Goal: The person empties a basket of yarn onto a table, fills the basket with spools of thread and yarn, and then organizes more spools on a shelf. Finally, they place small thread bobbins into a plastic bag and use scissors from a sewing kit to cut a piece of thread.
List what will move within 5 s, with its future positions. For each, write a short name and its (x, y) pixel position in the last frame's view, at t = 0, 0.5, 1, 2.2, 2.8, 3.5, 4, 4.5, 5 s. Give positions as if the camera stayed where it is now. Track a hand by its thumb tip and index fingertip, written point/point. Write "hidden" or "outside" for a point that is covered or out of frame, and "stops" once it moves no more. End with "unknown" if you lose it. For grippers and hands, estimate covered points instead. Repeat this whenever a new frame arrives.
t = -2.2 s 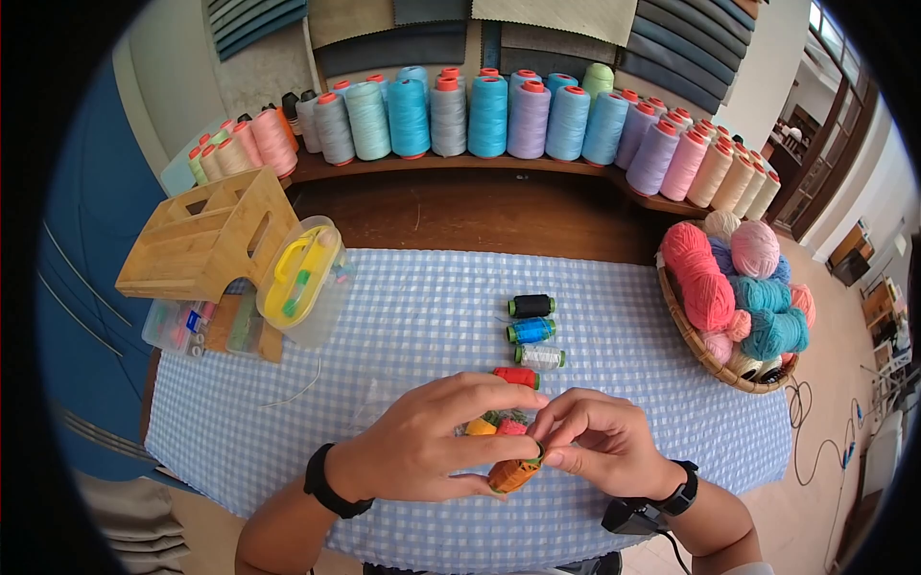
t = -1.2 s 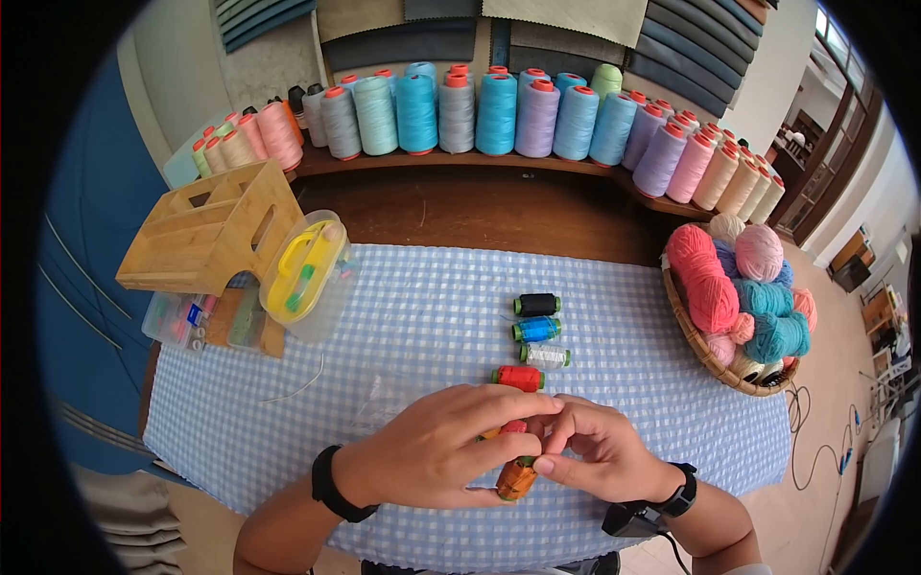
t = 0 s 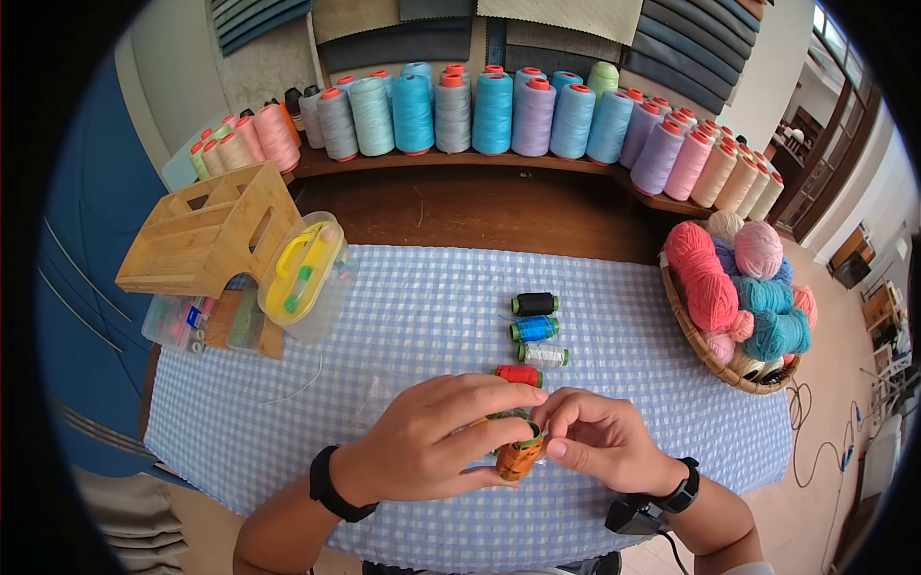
orange thread bobbin: (520, 453) (510, 448) (513, 453) (517, 460) (518, 452) (514, 451) (525, 429) (568, 383) (588, 355)
left hand: (516, 483)/(522, 442) (516, 472)/(504, 439) (512, 480)/(518, 428) (509, 486)/(523, 436) (515, 475)/(518, 435) (517, 474)/(510, 438) (516, 464)/(506, 423) (507, 455)/(510, 392) (492, 465)/(508, 417)
right hand: (549, 450)/(548, 448) (532, 472)/(529, 467) (550, 446)/(551, 417) (546, 451)/(544, 432) (544, 450)/(544, 436) (532, 455)/(533, 440) (530, 454)/(542, 428) (571, 408)/(587, 378) (599, 365)/(596, 337)

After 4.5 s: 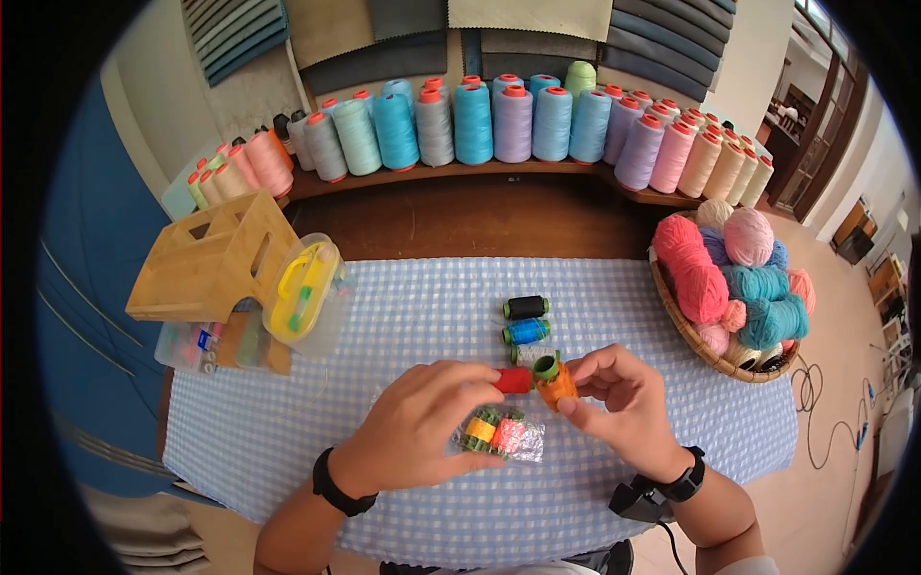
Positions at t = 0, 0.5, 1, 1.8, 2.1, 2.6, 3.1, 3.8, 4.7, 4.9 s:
orange thread bobbin: (554, 384) (574, 356) (588, 371) (597, 379) (595, 384) (556, 410) (549, 414) (526, 399) (524, 401) (528, 392)
clear plastic bag with bobbins: (504, 436) (506, 438) (469, 392) (493, 392) (494, 395) (507, 401) (516, 409) (500, 410) (496, 408) (498, 401)
left hand: (499, 454)/(496, 395) (489, 465)/(502, 418) (478, 425)/(448, 364) (486, 427)/(492, 375) (488, 430)/(495, 381) (494, 427)/(512, 396) (499, 434)/(512, 388) (496, 439)/(494, 371) (493, 450)/(500, 373) (479, 443)/(488, 364)
right hand: (558, 407)/(573, 378) (585, 365)/(581, 337) (579, 397)/(588, 349) (602, 400)/(604, 343) (599, 407)/(613, 347) (566, 420)/(573, 388) (560, 422)/(568, 390) (544, 447)/(549, 399) (560, 416)/(580, 407) (570, 395)/(582, 388)

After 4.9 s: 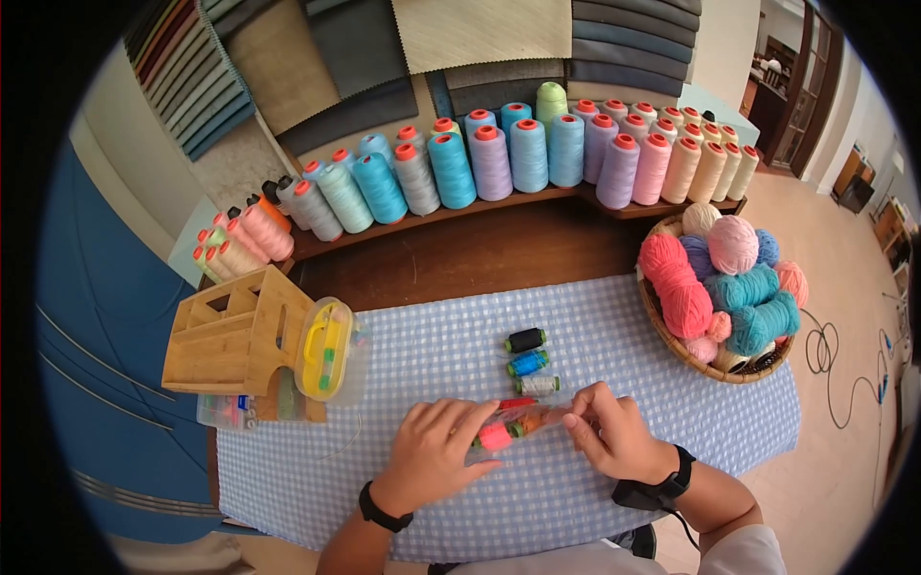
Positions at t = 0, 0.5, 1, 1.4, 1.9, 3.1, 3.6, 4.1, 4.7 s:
orange thread bobbin: (530, 423) (519, 421) (539, 406) (533, 418) (533, 418) (521, 426) (521, 435) (523, 424) (516, 428)
clear plastic bag with bobbins: (505, 433) (492, 429) (495, 412) (492, 421) (490, 426) (490, 426) (489, 439) (490, 424) (488, 430)
left hand: (496, 465)/(494, 403) (474, 477)/(471, 406) (452, 432)/(453, 403) (447, 421)/(456, 388) (461, 428)/(466, 402) (450, 419)/(444, 388) (459, 427)/(437, 392) (452, 422)/(427, 365) (456, 423)/(434, 364)
right hand: (566, 421)/(576, 413) (582, 440)/(594, 429) (607, 433)/(617, 413) (558, 464)/(562, 445) (557, 451)/(566, 441) (552, 451)/(559, 448) (548, 463)/(558, 454) stops

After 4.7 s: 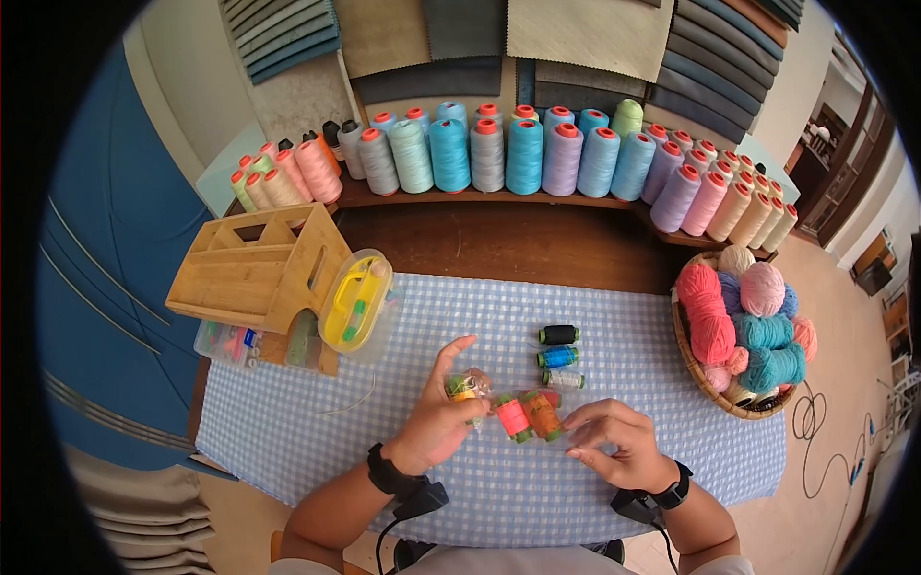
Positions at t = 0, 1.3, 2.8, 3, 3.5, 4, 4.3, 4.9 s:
orange thread bobbin: (543, 415) (553, 438) (537, 409) (536, 417) (543, 419) (525, 414) (518, 429) (501, 447)
clear plastic bag with bobbins: (515, 413) (533, 439) (515, 402) (515, 412) (523, 411) (517, 410) (510, 424) (516, 434)
left hand: (484, 400)/(469, 338) (518, 471)/(538, 417) (473, 402)/(507, 351) (493, 412)/(511, 360) (498, 414)/(506, 364) (505, 422)/(497, 345) (501, 422)/(504, 355) (511, 475)/(536, 439)
right hand: (568, 456)/(582, 450) (602, 453)/(617, 449) (585, 458)/(611, 463) (589, 460)/(618, 460) (583, 461)/(609, 461) (587, 469)/(608, 469) (589, 467)/(610, 467) (597, 411)/(600, 402)

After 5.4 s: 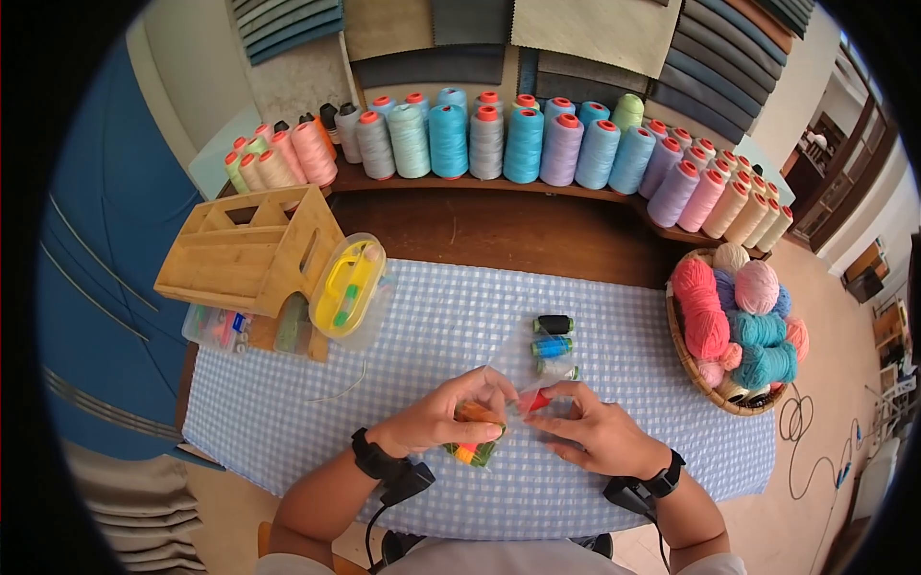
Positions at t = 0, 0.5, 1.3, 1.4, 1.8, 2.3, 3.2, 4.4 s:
orange thread bobbin: (479, 417) (476, 444) (487, 439) (486, 441) (486, 446) (487, 452) (490, 463) (478, 459)
clear plastic bag with bobbins: (497, 411) (504, 429) (511, 434) (511, 434) (508, 439) (492, 458) (489, 457) (481, 454)
red thread bobbin: (534, 400) (546, 429) (607, 381) (590, 401) (567, 405) (523, 445) (522, 441) (500, 446)
left hand: (500, 435)/(515, 399) (490, 474)/(523, 429) (505, 467)/(521, 420) (503, 468)/(522, 420) (505, 471)/(527, 425) (507, 462)/(524, 431) (504, 445)/(522, 404) (508, 453)/(524, 416)
right hand: (554, 447)/(535, 421) (553, 446)/(545, 414) (601, 395)/(607, 359) (589, 407)/(594, 374) (582, 426)/(577, 400) (560, 456)/(569, 446) (563, 465)/(574, 461) (587, 388)/(588, 385)

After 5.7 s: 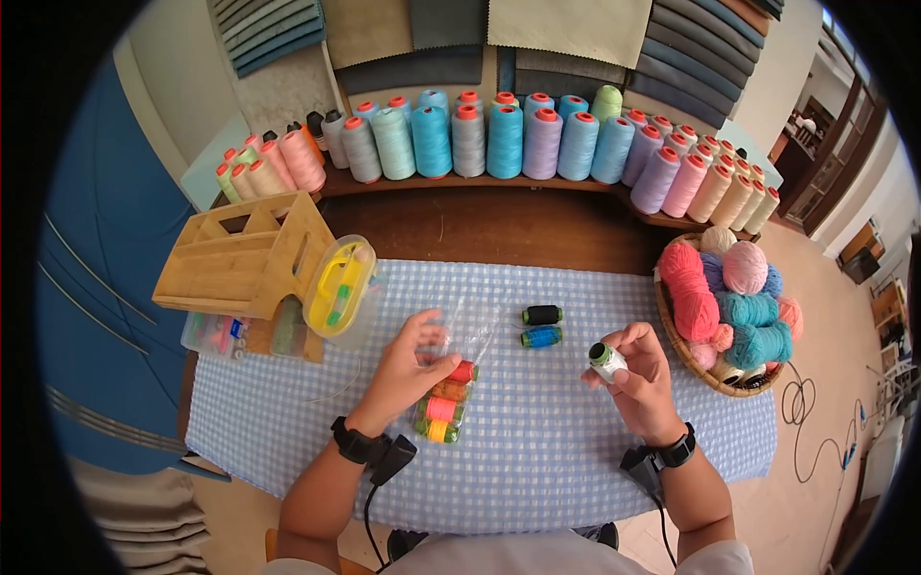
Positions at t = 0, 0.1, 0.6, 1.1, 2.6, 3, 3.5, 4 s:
white thread bobbin: (609, 364) (602, 370) (540, 339) (500, 262) (459, 240) (462, 239) (461, 235) (454, 236)
left hand: (450, 353)/(438, 313) (440, 342)/(430, 304) (533, 364)/(530, 311) (469, 257)/(481, 247) (428, 241)/(443, 228) (430, 240)/(444, 228) (430, 234)/(449, 225) (410, 237)/(440, 222)
right hand: (615, 375)/(625, 339) (611, 382)/(616, 343) (549, 371)/(567, 285) (518, 347)/(535, 334) (524, 307)/(515, 336) (541, 292)/(586, 360) (532, 329)/(593, 375) (531, 287)/(577, 355)

